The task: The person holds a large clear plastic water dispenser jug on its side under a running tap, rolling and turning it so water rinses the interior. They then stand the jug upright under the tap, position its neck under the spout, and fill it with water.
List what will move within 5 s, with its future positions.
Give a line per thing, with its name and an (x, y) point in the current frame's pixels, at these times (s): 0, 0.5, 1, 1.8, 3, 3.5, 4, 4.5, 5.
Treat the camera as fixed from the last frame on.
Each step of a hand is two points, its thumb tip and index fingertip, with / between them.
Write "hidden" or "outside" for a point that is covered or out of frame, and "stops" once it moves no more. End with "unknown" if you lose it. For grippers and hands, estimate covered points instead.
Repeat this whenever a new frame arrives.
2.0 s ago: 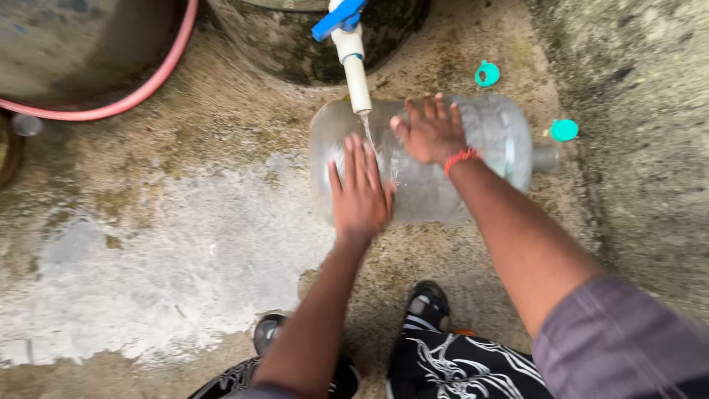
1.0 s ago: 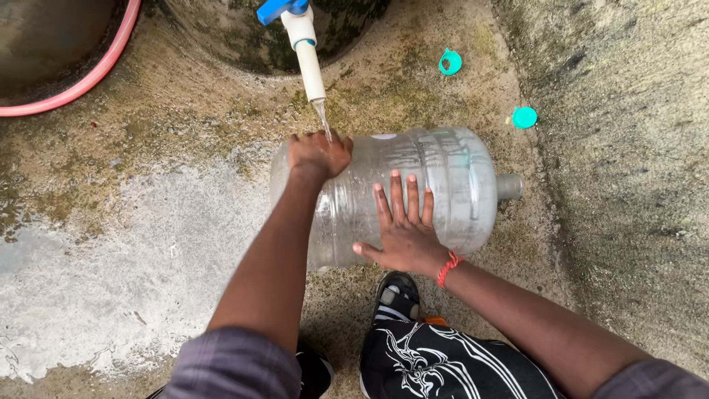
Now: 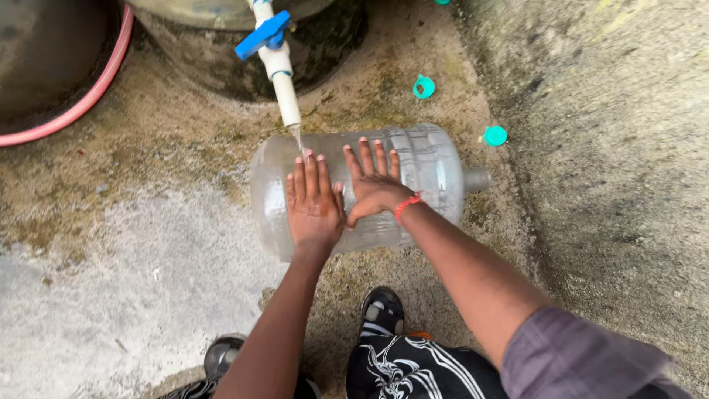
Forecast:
large clear plastic water jug: (358, 192) (356, 214) (359, 193) (370, 243) (376, 185) (380, 193) (391, 211) (409, 208) (409, 225)
left hand: (339, 184)/(318, 156) (328, 162)/(310, 173) (337, 216)/(315, 177) (289, 200)/(269, 215) (326, 203)/(302, 166) (334, 196)/(311, 165) (327, 174)/(290, 168) (362, 201)/(337, 168) (341, 188)/(319, 167)
right hand: (352, 229)/(351, 148) (342, 280)/(354, 201) (341, 230)/(348, 153) (408, 189)/(447, 187) (353, 224)/(365, 146) (360, 195)/(365, 148) (367, 248)/(377, 175) (376, 235)/(394, 155) (379, 246)/(398, 165)

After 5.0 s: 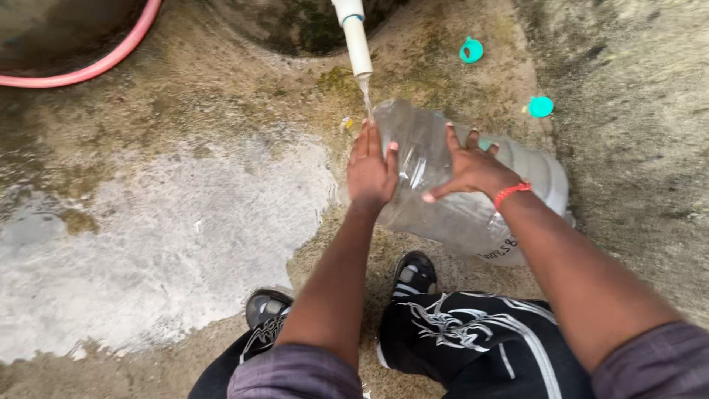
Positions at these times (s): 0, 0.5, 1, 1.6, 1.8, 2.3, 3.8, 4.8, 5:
large clear plastic water jug: (461, 183) (457, 199) (459, 195) (446, 179) (447, 182) (447, 194) stops
left hand: (394, 142)/(371, 119) (374, 130)/(363, 153) (409, 171)/(362, 151) (388, 170)/(335, 147) (390, 167)/(344, 144) (383, 120)/(363, 127) (391, 148)/(358, 162) (398, 149)/(363, 124) (401, 131)/(379, 122)
right hand: (427, 203)/(452, 122) (447, 244)/(437, 168) (423, 224)/(435, 131) (412, 217)/(435, 130) (413, 225)/(437, 139) (411, 248)/(432, 162) (416, 251)/(428, 169) (421, 257)/(428, 168) (421, 249)/(430, 160)

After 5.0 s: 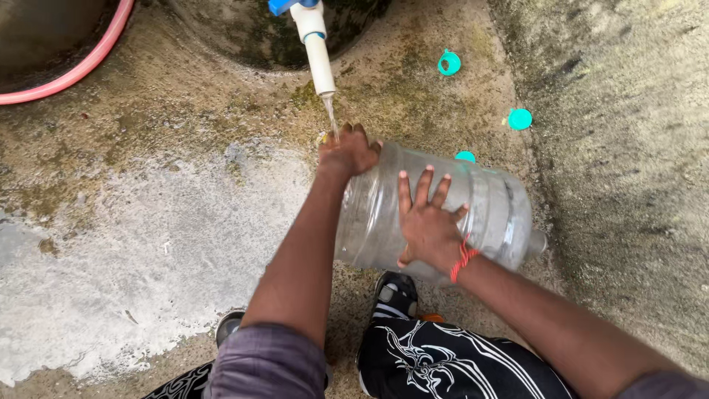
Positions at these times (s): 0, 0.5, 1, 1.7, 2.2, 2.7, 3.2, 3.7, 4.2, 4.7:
large clear plastic water jug: (430, 213) (425, 202) (421, 213) (419, 208) (413, 211) (419, 199) (411, 211) (415, 218) (410, 203) (404, 219)
left hand: (379, 144)/(357, 133) (362, 193)/(339, 163) (356, 133)/(336, 127) (350, 176)/(323, 153) (345, 131)/(332, 121) (334, 183)/(318, 158) (294, 192)/(300, 193) (359, 176)/(327, 188) (325, 203)/(303, 181) (346, 131)/(333, 136)
right hand: (400, 268)/(407, 174) (407, 248)/(407, 149) (398, 264)/(402, 169) (396, 252)/(398, 158) (397, 253)/(400, 159) (405, 237)/(402, 140) (396, 260)/(400, 166) (392, 272)/(396, 181) (395, 251)/(409, 158) (403, 248)/(400, 190)

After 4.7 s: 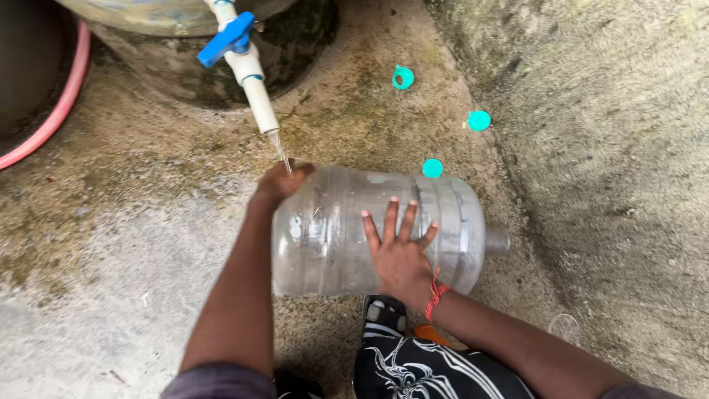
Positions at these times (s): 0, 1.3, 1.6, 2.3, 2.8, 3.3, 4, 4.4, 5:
large clear plastic water jug: (379, 233) (382, 230) (380, 248) (389, 231) (417, 231) (401, 233) (400, 238) (403, 237) (396, 241)
left hand: (311, 155)/(301, 160) (210, 260)/(171, 238) (270, 244)/(261, 226) (314, 232)/(266, 220) (367, 234)/(322, 202) (353, 214)/(316, 193) (322, 188)/(342, 188) (335, 158)/(341, 165) (310, 204)/(323, 209)
right hand: (382, 262)/(367, 207) (397, 274)/(368, 193) (360, 257)/(374, 188) (370, 245)/(409, 191) (404, 253)/(423, 190) (379, 263)/(381, 166) (369, 277)/(384, 179) (364, 281)/(380, 185) (359, 285)/(377, 184)

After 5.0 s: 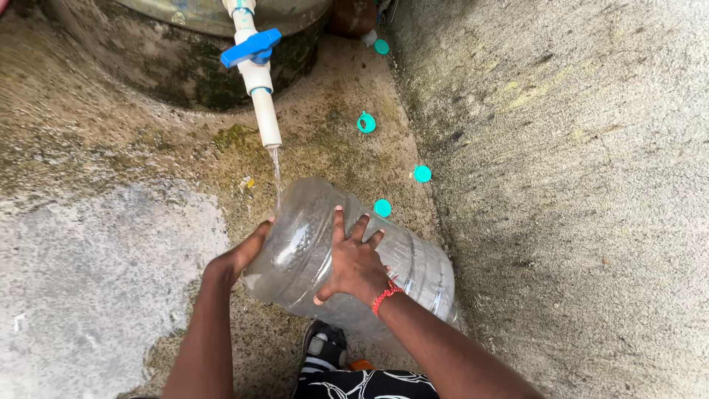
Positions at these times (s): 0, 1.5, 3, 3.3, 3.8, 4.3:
left hand: (271, 219)/(275, 227) (260, 230)/(268, 230) (262, 210)/(257, 219) (323, 188)/(291, 161) (266, 207)/(261, 183) (305, 194)/(290, 172)
right hand: (318, 307)/(347, 209) (311, 307)/(335, 211) (311, 309)/(327, 212) stops

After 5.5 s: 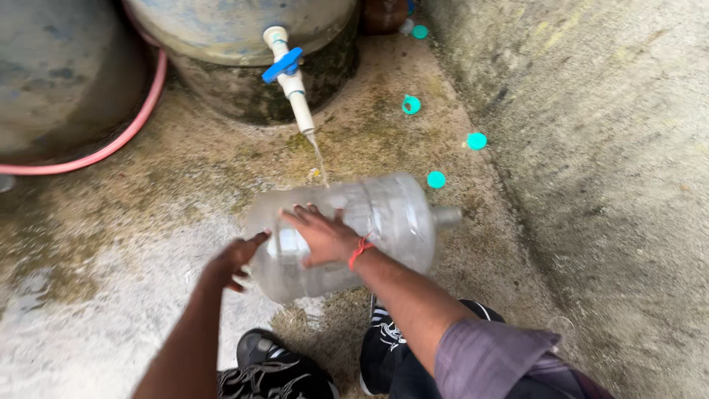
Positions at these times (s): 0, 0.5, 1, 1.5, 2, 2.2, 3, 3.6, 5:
large clear plastic water jug: (343, 236) (321, 220) (269, 232) (249, 223) (248, 226) (243, 216) (238, 213) (247, 239) (237, 233)
left hand: (269, 232)/(255, 248) (262, 238)/(223, 238) (207, 234)/(166, 244) (301, 253)/(280, 185) (299, 267)/(276, 197) (291, 251)/(268, 178) (283, 235)/(253, 174) (233, 222)/(176, 198) (158, 224)/(105, 248)
right hand: (305, 264)/(284, 206) (369, 183)/(394, 167) (339, 222)/(352, 182) (324, 196)/(337, 176) (311, 163)/(313, 154) (304, 184)/(324, 161) (300, 194)/(324, 173) (299, 183)/(329, 184) (285, 187)/(303, 178)

